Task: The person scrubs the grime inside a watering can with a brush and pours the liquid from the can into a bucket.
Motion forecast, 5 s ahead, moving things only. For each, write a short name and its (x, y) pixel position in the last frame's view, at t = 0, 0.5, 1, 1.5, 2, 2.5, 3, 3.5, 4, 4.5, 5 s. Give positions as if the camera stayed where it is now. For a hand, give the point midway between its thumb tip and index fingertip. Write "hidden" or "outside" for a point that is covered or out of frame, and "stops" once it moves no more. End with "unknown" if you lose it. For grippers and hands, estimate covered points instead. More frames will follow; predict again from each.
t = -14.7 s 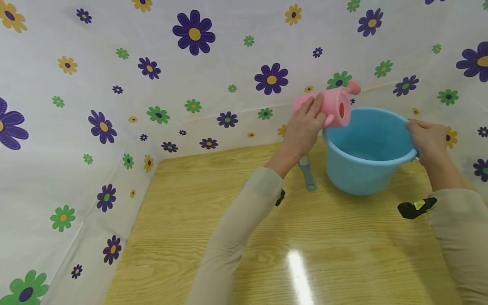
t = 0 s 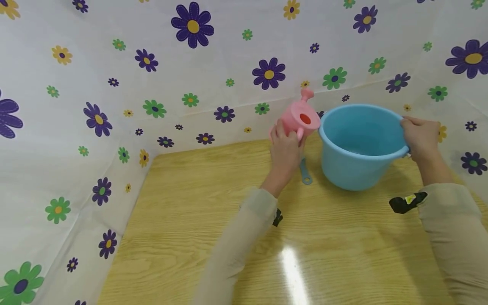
pink watering can: (299, 121) (298, 135) (302, 144) (289, 146) (274, 145) (256, 145) (238, 149) (227, 154) (220, 159) (215, 162) (213, 163)
left hand: (289, 140) (292, 149) (293, 152) (280, 155) (268, 154) (251, 153) (235, 157) (223, 161) (216, 165) (212, 166) (209, 170)

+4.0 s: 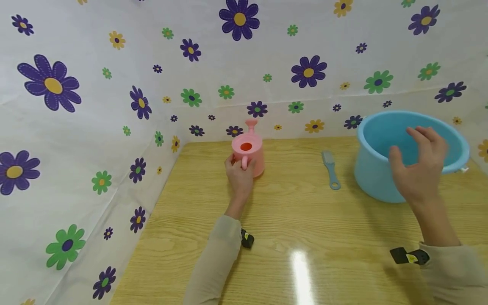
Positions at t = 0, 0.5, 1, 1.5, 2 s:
left hand: (245, 159) (240, 160) (237, 164) (235, 167) unknown
right hand: (386, 139) (374, 146) (356, 153) (341, 155) unknown

